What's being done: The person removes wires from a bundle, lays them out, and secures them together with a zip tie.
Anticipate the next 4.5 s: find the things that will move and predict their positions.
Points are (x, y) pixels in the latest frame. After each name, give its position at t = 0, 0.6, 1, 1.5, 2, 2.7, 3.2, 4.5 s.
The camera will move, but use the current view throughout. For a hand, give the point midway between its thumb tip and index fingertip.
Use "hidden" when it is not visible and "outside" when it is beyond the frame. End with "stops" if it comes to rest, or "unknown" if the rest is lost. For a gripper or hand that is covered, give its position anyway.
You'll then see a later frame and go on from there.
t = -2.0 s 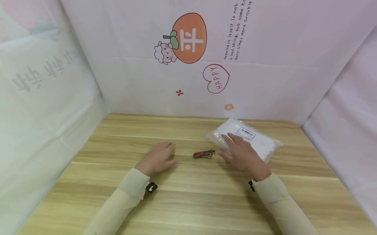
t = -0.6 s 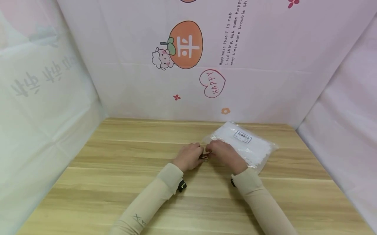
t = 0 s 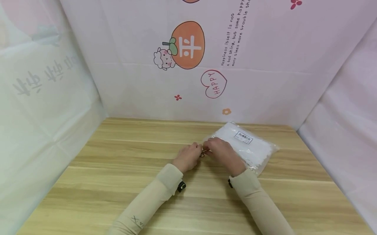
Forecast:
bundle of colored wires: (203, 152) (199, 153) (196, 157) (191, 159) (181, 161) (168, 155) (160, 151) (152, 150)
brown wire: hidden hidden hidden hidden (192, 157) (195, 151) (196, 146) (194, 146)
left hand: (202, 155) (201, 159) (198, 161) (194, 165) (185, 165) (172, 159) (165, 156) (157, 155)
right hand: (208, 153) (204, 153) (205, 156) (206, 157) (213, 155) (225, 147) (234, 144) (236, 145)

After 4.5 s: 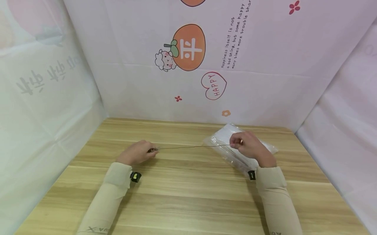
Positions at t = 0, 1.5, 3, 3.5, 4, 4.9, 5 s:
bundle of colored wires: (152, 150) (150, 152) (152, 152) (160, 155) (167, 157) (184, 163) (184, 164)
brown wire: (194, 147) (191, 150) (188, 164) stops
left hand: (157, 155) (156, 157) (157, 156) (165, 160) (172, 161) (188, 167) (189, 168)
right hand: (236, 146) (234, 149) (223, 156) (220, 153) (209, 156) (197, 161) (196, 162)

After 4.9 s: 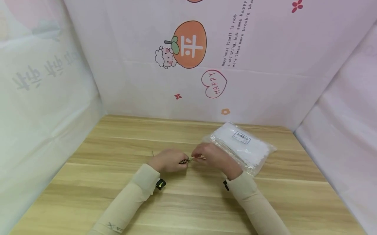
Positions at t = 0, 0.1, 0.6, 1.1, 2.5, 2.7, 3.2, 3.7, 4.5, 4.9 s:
bundle of colored wires: (184, 161) (184, 162) (182, 160) (183, 159) (168, 147) (165, 148) (164, 146) (164, 147) (160, 146) (158, 149)
green wire: hidden hidden (195, 157) (193, 158) (198, 144) stops
left hand: (187, 166) (189, 166) (187, 165) (186, 164) (179, 149) (174, 153) (176, 148) (173, 152) (168, 152) (166, 154)
right hand: (197, 159) (196, 161) (205, 156) (205, 155) (229, 142) (230, 142) (231, 142) (231, 142) (236, 141) (236, 143)

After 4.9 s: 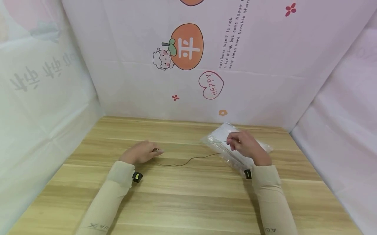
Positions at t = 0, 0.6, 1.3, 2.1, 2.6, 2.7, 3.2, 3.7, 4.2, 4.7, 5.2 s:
bundle of colored wires: (156, 149) (146, 149) (153, 149) (176, 152) (184, 156) (184, 156) (184, 156) (181, 153) (178, 151) stops
green wire: (194, 144) (190, 152) stops
left hand: (164, 155) (150, 153) (158, 155) (180, 158) (188, 162) (187, 162) (187, 162) (186, 161) (183, 157) (185, 153) (183, 154)
right hand: (233, 143) (233, 147) (218, 153) (200, 156) (195, 158) (196, 157) (196, 159) (200, 155) (211, 148) (216, 147) (213, 150)

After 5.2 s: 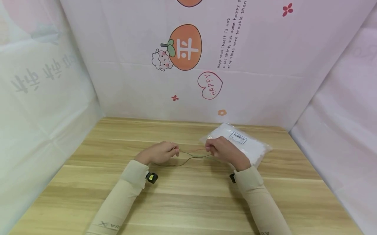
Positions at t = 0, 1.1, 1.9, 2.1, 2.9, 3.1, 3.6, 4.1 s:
bundle of colored wires: (175, 149) hidden hidden hidden (158, 150) (161, 152) (166, 155) (174, 157)
orange wire: (193, 150) (190, 146) (189, 147) (188, 146) (182, 149) stops
left hand: (182, 154) (165, 149) (157, 152) (151, 151) (164, 154) (166, 156) (171, 159) (180, 161)
right hand: (212, 150) (222, 146) (229, 146) (230, 147) (212, 150) (210, 151) (210, 150) (197, 155)

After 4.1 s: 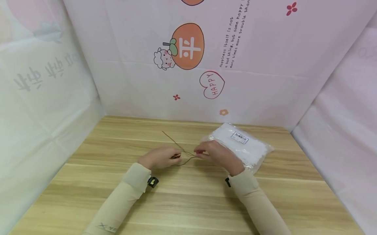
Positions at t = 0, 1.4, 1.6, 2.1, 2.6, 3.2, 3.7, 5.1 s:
bundle of colored wires: (176, 157) (185, 156) (187, 156) (182, 155) hidden hidden hidden (171, 156)
yellow wire: hidden (192, 155) (191, 156) (193, 152) (196, 145) (194, 145) (191, 144) (192, 153)
left hand: (181, 161) (189, 162) (191, 163) (189, 159) (179, 153) (172, 151) (157, 152) (176, 160)
right hand: (199, 155) (201, 156) (197, 158) (206, 151) (222, 143) (227, 142) (232, 142) (206, 151)

